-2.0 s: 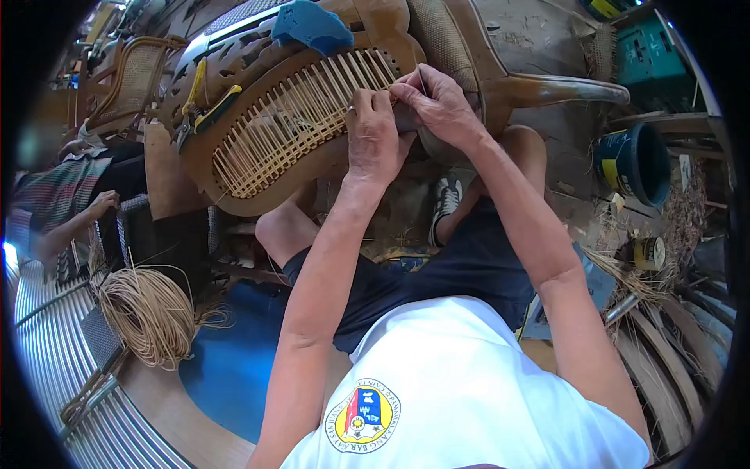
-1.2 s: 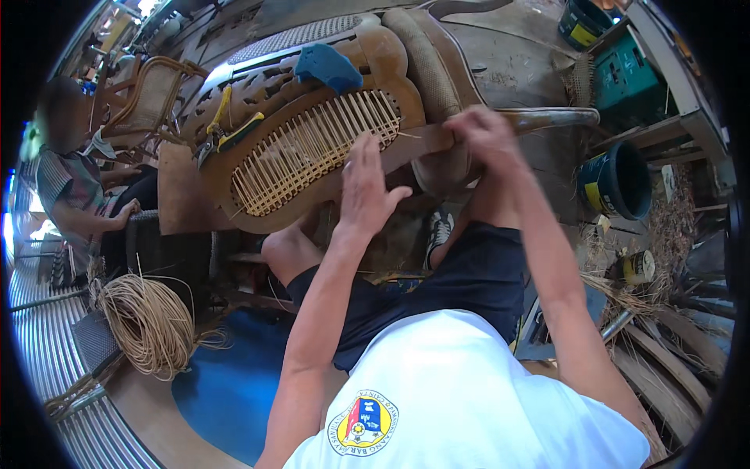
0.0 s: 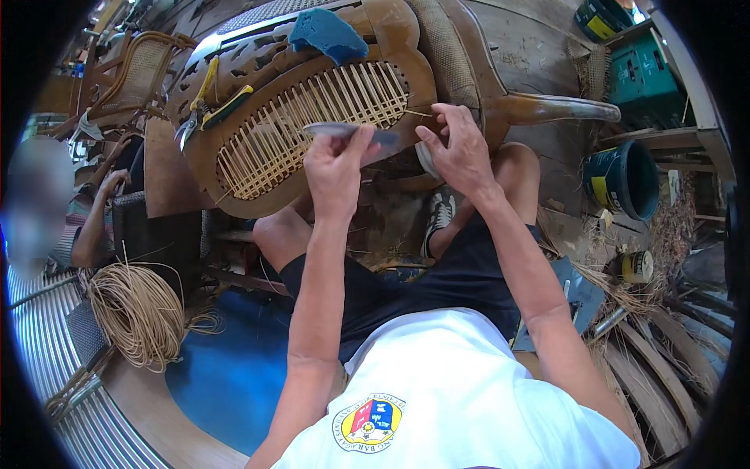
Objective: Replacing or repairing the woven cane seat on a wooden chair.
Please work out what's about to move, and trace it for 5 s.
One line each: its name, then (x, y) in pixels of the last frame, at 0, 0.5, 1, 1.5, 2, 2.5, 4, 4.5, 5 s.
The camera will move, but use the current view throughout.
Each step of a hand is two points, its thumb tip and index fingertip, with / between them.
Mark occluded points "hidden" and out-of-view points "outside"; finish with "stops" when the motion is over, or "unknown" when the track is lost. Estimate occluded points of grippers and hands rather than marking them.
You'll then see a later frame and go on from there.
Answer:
flat steel knife blade: (349, 132) (370, 98) (386, 101) (319, 218) (326, 259) (281, 236) (310, 162) (311, 143) (309, 143)
thin cane strand: (417, 114) (413, 114) (410, 102) (302, 148) (223, 197) stops
left hand: (364, 126)/(362, 126) (386, 95)/(385, 88) (402, 100)/(399, 94) (326, 209)/(329, 204) (329, 253)/(335, 248) (277, 228)/(279, 222) (272, 204)/(262, 202) (266, 185)/(252, 185) (259, 187)/(253, 183)
right hand: (423, 130)/(437, 111) (421, 122)/(424, 120) (418, 128)/(415, 122) (456, 226)/(453, 209) (402, 184)/(395, 159) (377, 191)/(358, 157) (299, 179)/(292, 170) (291, 166)/(291, 158) (294, 170)/(293, 164)

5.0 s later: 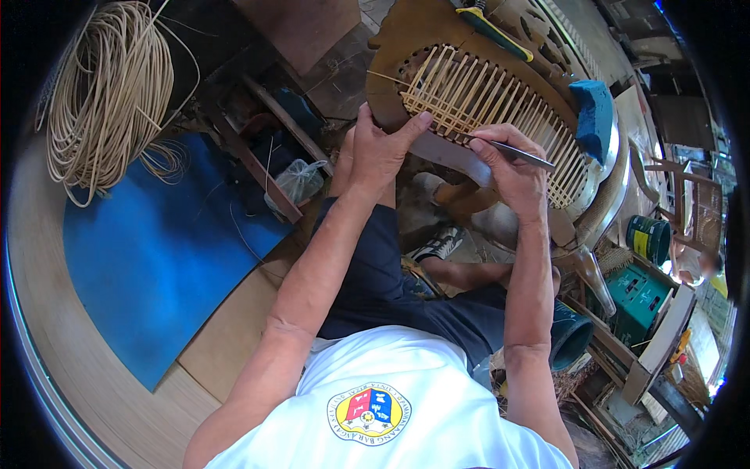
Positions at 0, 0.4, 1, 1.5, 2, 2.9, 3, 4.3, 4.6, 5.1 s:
flat steel knife blade: (513, 152) (504, 156) (500, 155) (491, 150) (497, 132) (495, 114) (509, 120) (479, 119) (469, 120) (465, 161)
thin cane strand: (388, 77) (388, 77) (388, 77) (388, 77) (388, 77) (388, 77) (388, 77) (414, 94) (416, 98) (407, 95)
left hand: (430, 115)/(402, 91) (425, 118)/(397, 102) (417, 123)/(401, 102) (414, 122)/(402, 102) (423, 107)/(396, 90) (404, 117)/(384, 99) (400, 117)/(378, 97) (398, 98)/(408, 89) (397, 98)/(410, 90) (390, 103)/(400, 91)
right hand: (472, 145)/(475, 139) (467, 147)/(468, 138) (462, 143)/(463, 134) (452, 134)/(454, 126) (457, 119)/(460, 115) (463, 113)/(462, 110) (478, 114)/(476, 110) (444, 104)/(443, 102) (435, 107)/(436, 101) (450, 139)/(454, 135)

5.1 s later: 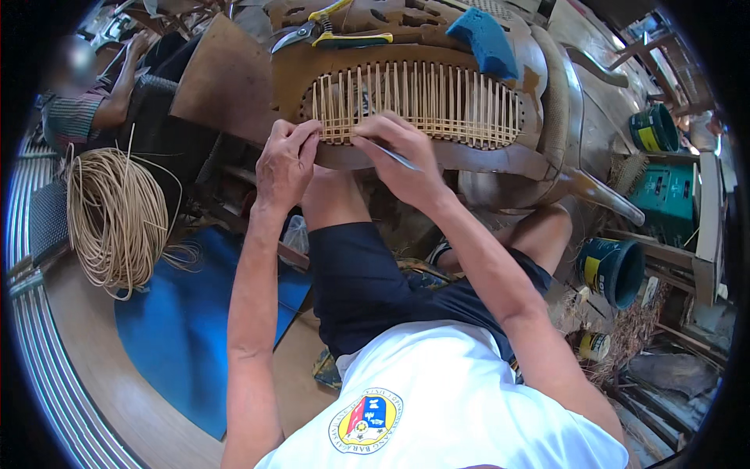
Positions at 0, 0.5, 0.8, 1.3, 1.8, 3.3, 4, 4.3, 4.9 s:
flat steel knife blade: (389, 152) (540, 196) (500, 132) (551, 191) (558, 204) (543, 144) (553, 156) (542, 151) (512, 139)
thin cane strand: (322, 127) (299, 122) stops
left hand: (317, 139)/(320, 126) (415, 169)/(401, 126) (431, 167)/(434, 117) (441, 168)/(429, 120) (458, 180)/(449, 129) (496, 153)/(495, 132) (494, 179)/(493, 153) (454, 233)/(454, 205) (433, 174)/(424, 146)
right hand: (366, 142)/(368, 137) (522, 179)/(519, 174) (477, 129)/(476, 123) (536, 182)/(533, 177) (545, 192)/(543, 188) (526, 135)/(521, 129) (532, 149)/(527, 142) (522, 145)/(517, 135) (490, 133)/(483, 125)

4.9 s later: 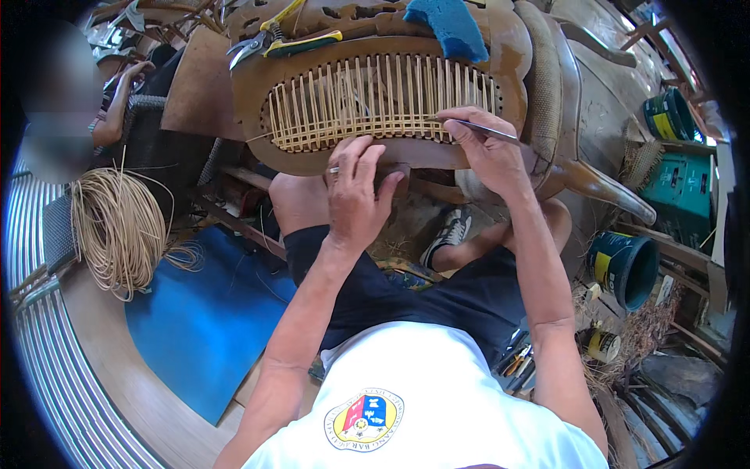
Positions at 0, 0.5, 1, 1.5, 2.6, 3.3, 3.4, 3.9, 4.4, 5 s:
flat steel knife blade: (478, 128) (466, 123) (474, 125) (458, 138) (439, 151) (450, 265) (451, 255) (383, 226) hidden hidden
left hand: (394, 174)/(379, 147) (398, 188)/(386, 155) (403, 193)/(390, 159) (405, 192)/(392, 158) (401, 195)/(390, 166) (467, 262)/(474, 267) (464, 234)/(472, 246) (398, 230)/(384, 228) (367, 242)/(359, 233) (334, 229)/(327, 223)
right hand: (450, 124)/(444, 116) (436, 122)/(433, 117) (445, 120)/(443, 115) (434, 132)/(431, 122) (415, 138)/(409, 125) (438, 298)/(438, 295) (451, 302)/(452, 293) (508, 260)/(500, 267) (470, 266)/(471, 267) (413, 325)/(412, 325)

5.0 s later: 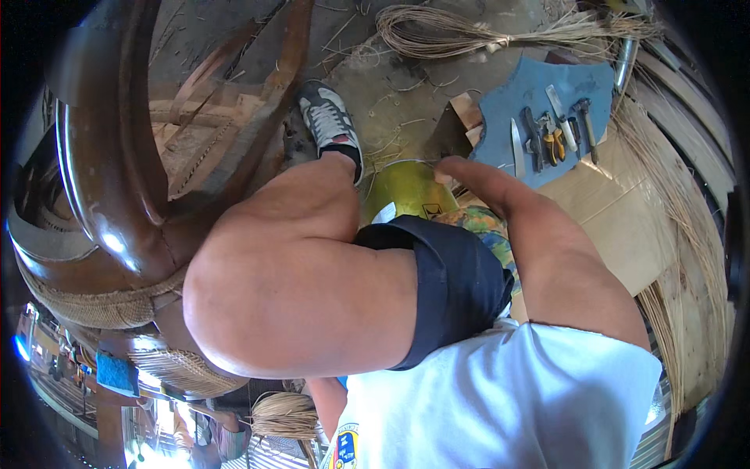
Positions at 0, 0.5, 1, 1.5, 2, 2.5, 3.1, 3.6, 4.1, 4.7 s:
flat steel knife blade: hidden hidden hidden (283, 285) (284, 288) (286, 291) (290, 325) (294, 352) (298, 346) (302, 349)
blue sponge: (117, 374) (117, 374) (117, 374) (117, 374) (117, 374) (117, 374) (117, 374) (117, 374) (111, 383) (207, 387)
small dark hand tool: hidden hidden (509, 73) (567, 105) (571, 111) (571, 111) hidden hidden hidden hidden
left hand: (292, 314)/(288, 308) (287, 289)/(283, 282) (292, 272)/(285, 261) (295, 275)/(293, 268) (301, 282)/(302, 279) (295, 284)/(297, 280) (301, 280)/(298, 272) (297, 353)/(301, 341) (292, 345)/(298, 338) (294, 346)/(298, 337)
right hand: (438, 179)/(439, 177) (401, 140)/(398, 130) (504, 90)/(511, 67) (561, 110)/(571, 99) (539, 120)/(549, 106) (439, 130)/(427, 112) (433, 64)/(427, 44) (108, 369)/(73, 389) (106, 373)/(88, 378) (211, 375)/(208, 377)

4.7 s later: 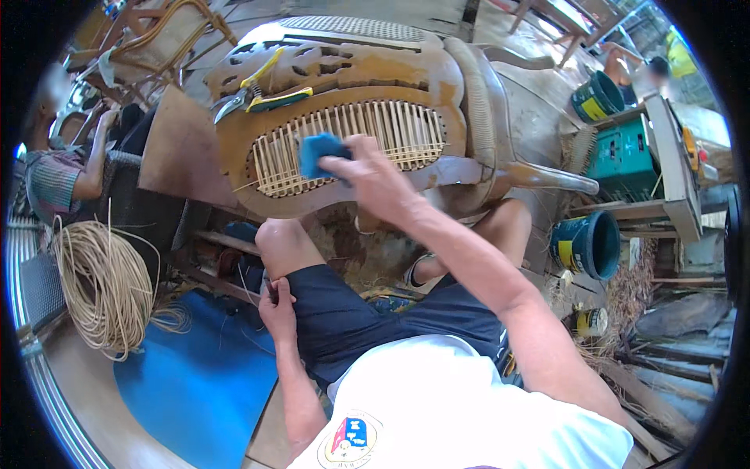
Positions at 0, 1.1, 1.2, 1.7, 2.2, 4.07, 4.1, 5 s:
flat steel knife blade: (272, 291) (287, 278) (289, 280) (235, 209) (234, 197) stops
blue sponge: (323, 157) (227, 195) (252, 175) (436, 88) (410, 90) stops
yellow and green pruning shears: (258, 94) (258, 94) (258, 94) (258, 94) (258, 94) (258, 94) (258, 94) (293, 112)
left hand: (283, 278)/(287, 282) (297, 268)/(302, 276) (296, 269)/(302, 275) (249, 195)/(252, 200) (250, 177)/(250, 185) (252, 187)/(249, 191) (254, 188)/(251, 191) (251, 186)/(256, 192)
right hand: (347, 171)/(331, 164) (257, 190)/(242, 163) (284, 168)/(264, 143) (448, 89)/(461, 75) (314, 182)/(305, 164) (371, 200)/(368, 188) (363, 196)/(358, 184) (298, 132)/(300, 120)

